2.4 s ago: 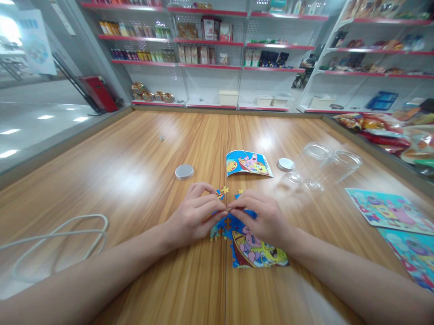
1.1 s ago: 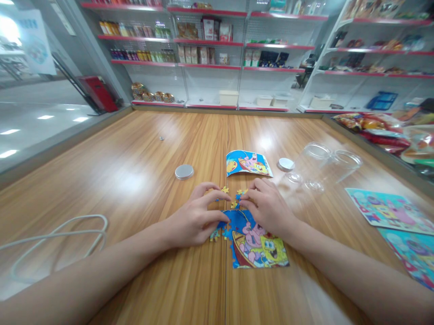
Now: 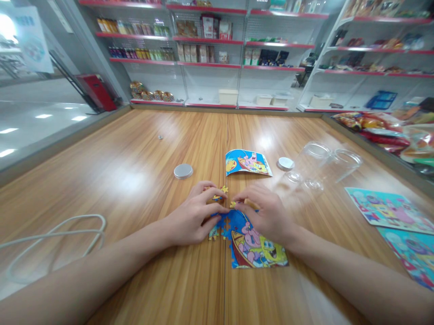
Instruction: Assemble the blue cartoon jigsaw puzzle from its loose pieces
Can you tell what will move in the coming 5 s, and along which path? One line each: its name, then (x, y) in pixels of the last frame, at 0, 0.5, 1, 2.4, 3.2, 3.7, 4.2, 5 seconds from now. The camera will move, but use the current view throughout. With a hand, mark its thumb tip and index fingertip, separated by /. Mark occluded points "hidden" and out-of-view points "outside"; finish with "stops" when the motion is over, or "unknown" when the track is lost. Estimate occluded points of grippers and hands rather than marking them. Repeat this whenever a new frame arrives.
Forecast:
left hand: (218, 217)/(229, 215) (218, 216)/(229, 212) (210, 214)/(233, 212) (214, 216)/(226, 218) (214, 216)/(227, 217) (209, 197)/(218, 194) (212, 197)/(212, 187) (216, 200)/(217, 192)
right hand: (237, 204)/(236, 205) (232, 212)/(225, 213) (243, 222)/(233, 228) (251, 195)/(246, 191) (239, 198)/(245, 208) (248, 201)/(244, 199) (243, 196)/(243, 201) (251, 191)/(253, 199)

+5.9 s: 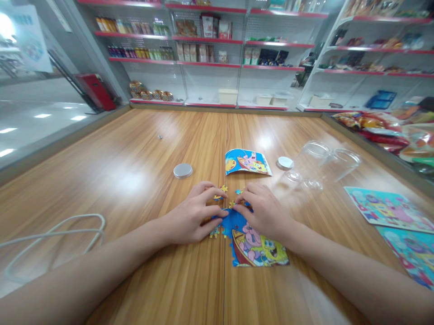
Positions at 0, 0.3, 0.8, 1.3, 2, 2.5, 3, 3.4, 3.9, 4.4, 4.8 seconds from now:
yellow and blue puzzle piece: (231, 204) (231, 204) (229, 207) (227, 207) (227, 207) (228, 209) (227, 209) (227, 211) (226, 212) (226, 213) (231, 201)
left hand: (219, 221)/(227, 217) (219, 220)/(227, 217) (219, 220)/(227, 218) (220, 215)/(228, 202) (220, 214)/(227, 205) (220, 216)/(230, 208) (220, 213)/(224, 208) (222, 217)/(222, 210) (222, 220)/(227, 219) stops
right hand: (236, 205)/(238, 205) (237, 205)/(239, 204) (236, 208)/(236, 210) (235, 213)/(234, 214) (234, 212)/(231, 210) (235, 213)/(229, 199) (236, 212)/(229, 198) (236, 212)/(227, 201) (230, 218)/(227, 215) (234, 219)/(229, 220) (236, 209)/(231, 210)

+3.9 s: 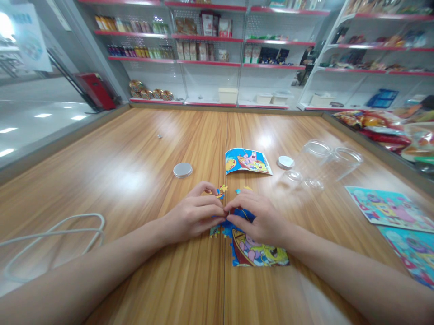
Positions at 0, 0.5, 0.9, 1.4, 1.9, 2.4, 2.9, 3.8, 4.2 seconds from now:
yellow and blue puzzle piece: (227, 212) (226, 213) (232, 200) stops
left hand: (222, 220)/(227, 219) (219, 214)/(225, 216) (220, 215)/(224, 217) (217, 200)/(219, 191) (212, 193)/(214, 193) (212, 194)/(210, 195) (212, 195)/(209, 196) (212, 196)/(209, 198) (207, 192)/(208, 196)
right hand: (230, 218)/(227, 215) (234, 219)/(229, 220) (236, 209)/(231, 210) (245, 196)/(238, 192) (249, 196)/(240, 194) (252, 196)/(251, 198) (258, 190)/(255, 190) (254, 190)/(252, 191) (259, 192)/(254, 190)

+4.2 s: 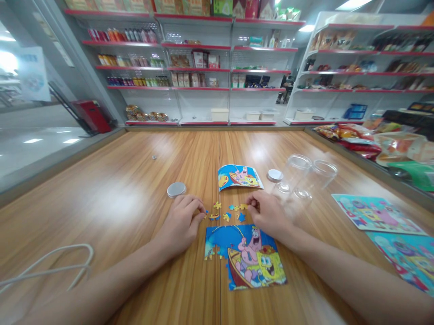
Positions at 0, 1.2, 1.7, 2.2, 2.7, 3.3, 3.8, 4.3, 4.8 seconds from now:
left hand: (201, 211)/(202, 215) (214, 236)/(222, 236) (202, 209)/(207, 211) (201, 212)/(209, 212) (202, 212)/(209, 213) (200, 213)/(210, 216) (202, 214)/(211, 216) (206, 220)/(216, 219) (211, 238)/(227, 231)
right hand: (252, 207)/(247, 205) (239, 217)/(233, 215) (244, 211)/(235, 209) (246, 205)/(240, 203) (252, 195)/(242, 192) (248, 209)/(237, 204) (238, 211)/(235, 206) (239, 209)/(230, 206) (239, 208)/(230, 205)

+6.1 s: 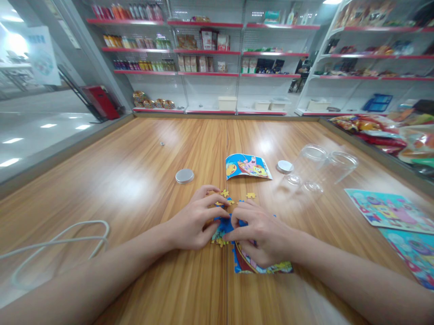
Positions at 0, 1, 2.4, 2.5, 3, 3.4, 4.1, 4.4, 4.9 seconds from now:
partly assembled blue cartoon puzzle: (242, 253) (242, 253) (257, 237) stops
yellow puzzle piece: (225, 192) (225, 192) (225, 192) (225, 192) (225, 192) (225, 192) (220, 197) stops
left hand: (218, 222)/(231, 222) (218, 223)/(229, 223) (225, 237)/(241, 235) (221, 218)/(235, 216) (211, 197)/(217, 197) (209, 198)/(213, 196) (218, 202)/(218, 195) stops
right hand: (241, 239)/(228, 244) (240, 237)/(226, 238) (252, 196)/(252, 198) (252, 196)/(251, 196) (245, 203)/(243, 203) (246, 203)/(245, 204) (238, 208)/(234, 201) stops

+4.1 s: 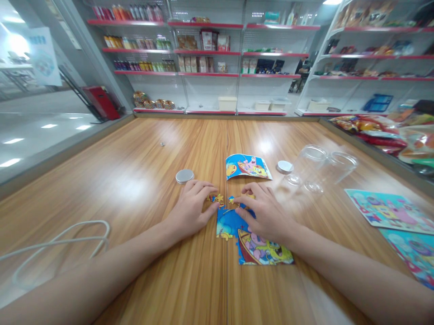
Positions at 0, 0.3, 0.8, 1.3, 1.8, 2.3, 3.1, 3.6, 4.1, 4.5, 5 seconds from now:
left hand: (218, 203)/(218, 195) (216, 201)/(219, 196) (218, 201)/(217, 196) (207, 195)/(209, 194) (206, 195)/(205, 196) (215, 199)/(221, 194) (218, 201)/(216, 200) (211, 198)/(219, 196) (213, 197)/(212, 198) (211, 197)/(214, 197) (223, 221)/(236, 212)
right hand: (239, 208)/(234, 201) (239, 209)/(232, 199) (239, 209)/(233, 199) (240, 209)/(234, 199) (239, 208)/(233, 199) (240, 208)/(235, 198) (240, 210)/(229, 203) (241, 207)/(234, 198) (256, 196)/(246, 190) (254, 197)/(251, 195) (244, 202)/(235, 197)

